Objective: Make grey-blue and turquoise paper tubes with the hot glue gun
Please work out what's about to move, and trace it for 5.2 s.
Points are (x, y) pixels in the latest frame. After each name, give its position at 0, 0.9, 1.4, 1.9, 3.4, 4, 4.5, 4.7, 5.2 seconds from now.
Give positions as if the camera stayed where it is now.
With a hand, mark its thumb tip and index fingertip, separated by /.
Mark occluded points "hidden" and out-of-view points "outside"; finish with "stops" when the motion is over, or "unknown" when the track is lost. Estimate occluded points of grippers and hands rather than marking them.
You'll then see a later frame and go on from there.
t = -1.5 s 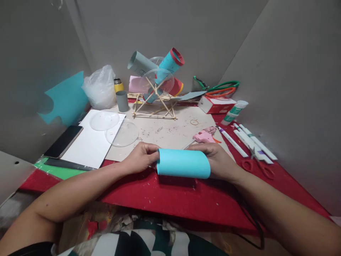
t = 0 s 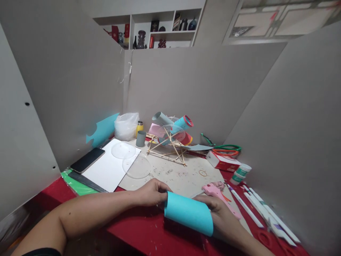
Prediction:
turquoise paper tube: (189, 213) (188, 208) (191, 201) (198, 201) (197, 205) (196, 210) (196, 211) (195, 207) (198, 204)
left hand: (173, 201)/(175, 203) (174, 200)/(173, 205) (176, 201)/(175, 202) (189, 195)/(180, 197) (185, 197)/(196, 191) (181, 205)/(192, 202) (180, 207)/(192, 203) (181, 202)/(192, 199) (182, 194)/(194, 192)

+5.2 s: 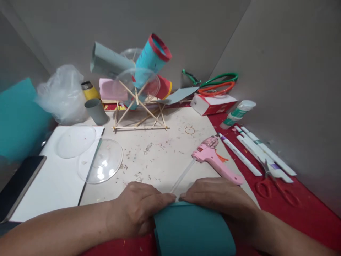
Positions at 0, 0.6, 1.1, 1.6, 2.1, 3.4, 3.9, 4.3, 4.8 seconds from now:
turquoise paper tube: (193, 230) (196, 238) (181, 209) (184, 221) (194, 242) (196, 216) (195, 176) (183, 174) (171, 168)
left hand: (164, 212)/(182, 199) (167, 214)/(178, 193) (176, 215)/(171, 210) (167, 219)/(180, 204) (171, 220)/(189, 208) (164, 211)/(179, 199) (154, 170)/(155, 160) (174, 185)/(173, 189) (153, 163)/(150, 172)
right hand: (198, 210)/(181, 202) (196, 212)/(180, 205) (185, 209)/(186, 222) unknown

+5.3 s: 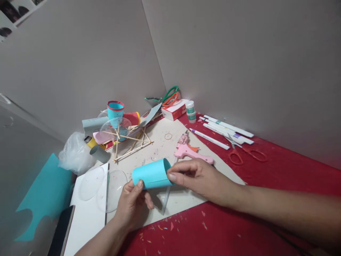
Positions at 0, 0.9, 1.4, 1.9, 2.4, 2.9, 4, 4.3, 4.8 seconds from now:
turquoise paper tube: (152, 174) (156, 186) (158, 188) (157, 186) (156, 180) stops
left hand: (143, 179)/(149, 187) (152, 209)/(163, 207) (154, 218)/(163, 209) (148, 205)/(159, 205) (147, 190)/(156, 200) (151, 189)/(160, 191) (151, 190)/(159, 190) (152, 192)/(159, 190) (147, 207)/(158, 200)
right hand: (167, 176)/(172, 186) (166, 183)/(185, 193) (172, 181)/(188, 191) (171, 183)/(189, 194) (165, 185)/(179, 196) (163, 183)/(186, 191) (164, 182)/(182, 194) (164, 185)/(183, 193) (171, 179)/(188, 189)

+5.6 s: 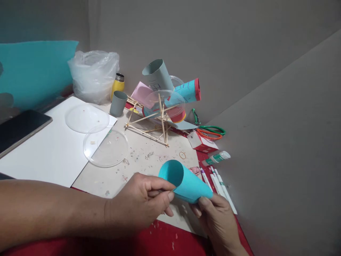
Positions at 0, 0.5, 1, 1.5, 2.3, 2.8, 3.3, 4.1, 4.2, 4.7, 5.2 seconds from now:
turquoise paper tube: (185, 182) (181, 182) (185, 182) (184, 183) (173, 162) (174, 170) (175, 179) (162, 164) (163, 165) (203, 155) (212, 168)
left hand: (171, 196)/(179, 200) (175, 181)/(170, 188) (175, 179)/(166, 184) (182, 192)/(171, 195) (174, 175)/(167, 178) unknown
right hand: (199, 197)/(197, 210) (196, 196)/(193, 214) (204, 196)/(203, 219) (199, 201)/(196, 218) (219, 187)/(203, 191) (222, 191)/(203, 190) (201, 186)/(184, 166) (200, 187)/(181, 173) (197, 187)/(180, 174) (219, 187)/(196, 176) (228, 188)/(213, 192)

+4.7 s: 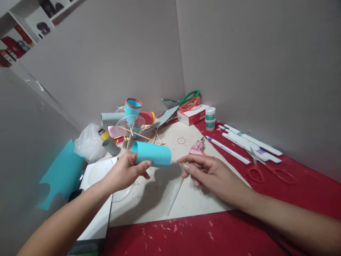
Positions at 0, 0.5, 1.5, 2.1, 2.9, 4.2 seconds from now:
turquoise paper tube: (151, 154) (166, 156) (168, 160) (170, 160) (171, 161) (172, 164)
left hand: (155, 164)/(152, 175) (167, 159)/(166, 162) (170, 169)/(172, 168) (169, 170)/(174, 167) (161, 163)/(165, 173) (162, 169)/(168, 176)
right hand: (181, 165)/(176, 164) (183, 162)/(185, 171) (182, 159)/(182, 165) (182, 158)/(183, 162) (184, 158)/(187, 166) (182, 162)/(191, 171)

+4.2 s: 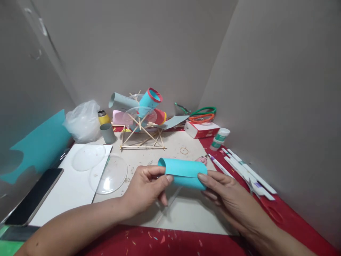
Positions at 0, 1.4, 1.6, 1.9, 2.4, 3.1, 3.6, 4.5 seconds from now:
turquoise paper tube: (183, 173) (178, 176) (179, 175) (180, 174) (180, 172) (183, 172) (181, 172) (176, 171)
left hand: (176, 177)/(176, 184) (182, 198)/(190, 203) (180, 188)/(185, 197) (183, 183)/(183, 193) (181, 176)/(177, 192) (170, 166)/(171, 182) (180, 174)/(175, 183) (163, 163)/(162, 172)
right hand: (197, 174)/(200, 185) (198, 178)/(204, 190) (200, 182)/(205, 194) (193, 184)/(190, 187) (197, 183)/(192, 192) (200, 179)/(195, 189) (198, 181)/(192, 192) (222, 177)/(211, 187)

